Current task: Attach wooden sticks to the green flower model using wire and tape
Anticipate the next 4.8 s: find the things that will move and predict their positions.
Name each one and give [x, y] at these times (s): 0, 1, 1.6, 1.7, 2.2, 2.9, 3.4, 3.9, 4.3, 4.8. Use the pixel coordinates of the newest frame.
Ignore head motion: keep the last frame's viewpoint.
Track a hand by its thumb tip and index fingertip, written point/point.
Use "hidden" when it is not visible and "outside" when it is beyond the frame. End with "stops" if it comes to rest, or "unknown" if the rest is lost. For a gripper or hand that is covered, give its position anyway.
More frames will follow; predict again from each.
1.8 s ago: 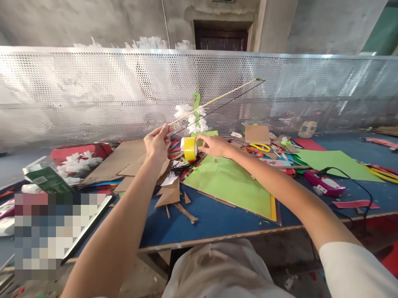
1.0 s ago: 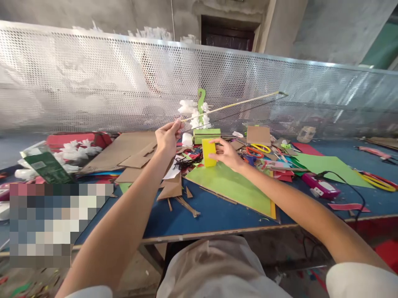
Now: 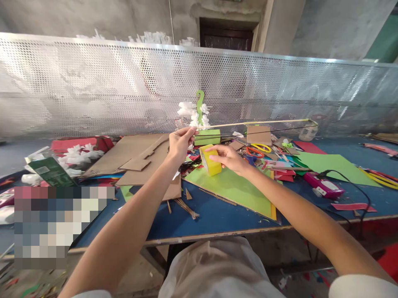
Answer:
wooden stick with black string: [250, 123] [246, 139] [246, 141] [246, 142] [245, 139] [243, 140] [240, 141] [233, 150] [227, 143] [230, 135]
yellow tape roll: [211, 160] [211, 161] [212, 157] [212, 157] [211, 153] [207, 155] [199, 151] [198, 146] [199, 159] [196, 158]
large green paper sheet: [234, 186] [234, 186] [234, 186] [234, 186] [234, 186] [234, 186] [242, 192] [239, 189] stops
left hand: [198, 126]/[197, 131] [223, 128]/[222, 133] [223, 131]/[221, 136] [222, 130]/[221, 136] [218, 125]/[218, 129] [217, 130]/[216, 133] [210, 130]/[210, 133] [195, 118]/[191, 118] [193, 115]/[195, 118] [205, 125]/[203, 127]
right hand: [209, 157]/[205, 153] [206, 150]/[208, 151] [211, 156]/[210, 162] [212, 160]/[211, 165] [215, 152]/[215, 153] [211, 148]/[204, 153] [221, 166]/[212, 169] [196, 124]/[190, 123] [195, 111]/[191, 109] [198, 113]/[199, 111]

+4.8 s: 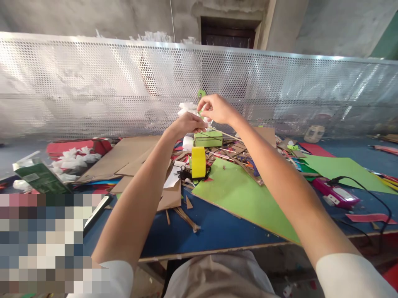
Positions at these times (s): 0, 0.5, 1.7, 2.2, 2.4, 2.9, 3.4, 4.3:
wooden stick with black string: [234, 137] [244, 147] [265, 135] [271, 124] [275, 121] [263, 152] [265, 158] [264, 158]
left hand: [206, 127]/[204, 129] [198, 118]/[198, 122] [200, 119]/[200, 123] [203, 124]/[202, 127] [205, 124]/[203, 127] [207, 127]/[207, 130] [209, 131]/[208, 132] unknown
right hand: [199, 114]/[200, 113] [199, 136]/[194, 130] [201, 130]/[199, 123] [207, 131]/[210, 123] [207, 131]/[210, 123] [208, 127]/[205, 123] [208, 129]/[207, 121] [208, 130]/[209, 120]

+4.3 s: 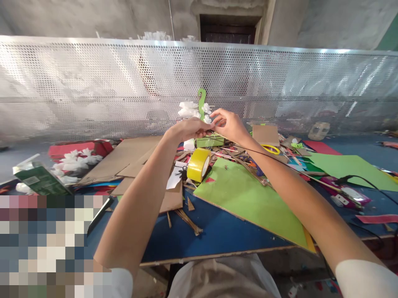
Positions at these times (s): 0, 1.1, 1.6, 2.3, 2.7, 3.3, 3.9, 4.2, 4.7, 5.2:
wooden stick with black string: [267, 157] [273, 152] [272, 152] [273, 151] [273, 151] [276, 152] [278, 152] [278, 151] [279, 150] [278, 147]
right hand: [209, 129]/[210, 119] [212, 135]/[211, 127] [211, 133]/[210, 128] [213, 134]/[210, 129] [212, 134]/[211, 132] [216, 131]/[216, 136] [215, 132]/[215, 138] [215, 132]/[215, 137] [213, 132]/[214, 136] [213, 130]/[213, 132]

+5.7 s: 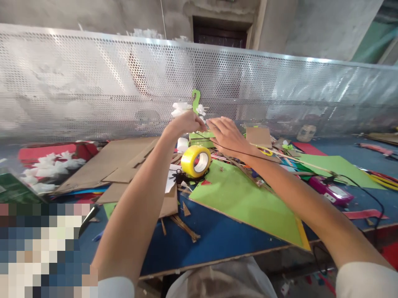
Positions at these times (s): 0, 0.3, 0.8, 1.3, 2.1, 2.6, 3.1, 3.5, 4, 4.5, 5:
wooden stick with black string: [269, 150] [263, 148] [263, 128] [256, 131] [257, 121] [253, 117] [255, 119] [256, 118] [259, 120] [273, 88] [286, 91]
yellow tape roll: [196, 161] [196, 163] [196, 161] [195, 161] [196, 151] [195, 154] stops
yellow-handled scissors: [264, 151] [264, 151] [264, 151] [264, 151] [264, 151] [264, 151] [257, 148] [248, 145] [217, 145] hidden [252, 139]
left hand: [203, 130]/[206, 131] [202, 130]/[204, 130] [204, 131]/[204, 131] [201, 130]/[202, 130] [203, 121]/[200, 121] [200, 119]/[198, 120] [200, 120]/[199, 120] [199, 119]/[198, 119] [200, 120]/[199, 119] [201, 109]/[199, 110] [206, 112]/[204, 113]
right hand: [209, 136]/[205, 122] [227, 148]/[218, 142] [236, 131]/[225, 133] [206, 165]/[204, 149] [192, 141]/[191, 137] [244, 147]/[242, 141] unknown

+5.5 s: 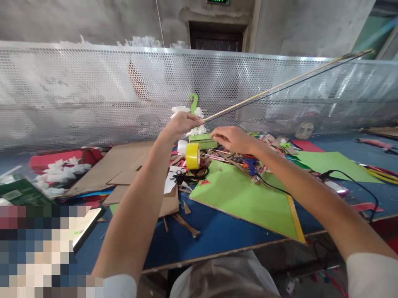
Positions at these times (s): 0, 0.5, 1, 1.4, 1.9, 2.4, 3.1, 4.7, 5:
wooden stick with black string: [274, 90] [261, 113] [273, 118] [272, 117] [271, 121] [273, 120] [277, 113] [272, 124] [267, 123]
left hand: [208, 123]/[203, 126] [206, 132]/[202, 134] [214, 136]/[207, 139] [215, 133]/[211, 133] [214, 134]/[209, 133] [212, 131]/[211, 129] [212, 132]/[211, 132] [213, 134]/[211, 132] [210, 131]/[210, 130]
right hand: [215, 138]/[208, 140] [215, 133]/[203, 123] [209, 135]/[206, 134] [217, 131]/[213, 132] [215, 133]/[212, 132] [217, 129]/[216, 130] [214, 132]/[218, 133] [218, 132]/[214, 132] [220, 132]/[211, 128]

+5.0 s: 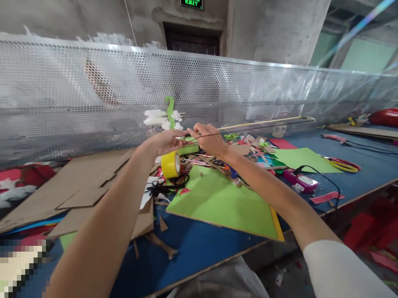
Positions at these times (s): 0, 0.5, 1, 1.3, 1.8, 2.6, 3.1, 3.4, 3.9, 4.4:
wooden stick with black string: [244, 125] [242, 130] [240, 129] [220, 125] [239, 142] [240, 145] [241, 144] [240, 144] [242, 140] [243, 135]
left hand: [187, 135]/[188, 134] [188, 133]/[184, 123] [191, 133]/[186, 124] [174, 128]/[168, 120] [189, 132]/[187, 121] [191, 131]/[188, 120] [182, 125]/[181, 117] [187, 129]/[183, 124] [189, 129]/[186, 128] [194, 136]/[191, 126]
right hand: [198, 136]/[188, 132] [197, 134]/[194, 135] [197, 136]/[192, 135] [196, 148]/[184, 143] [195, 134]/[196, 133] stops

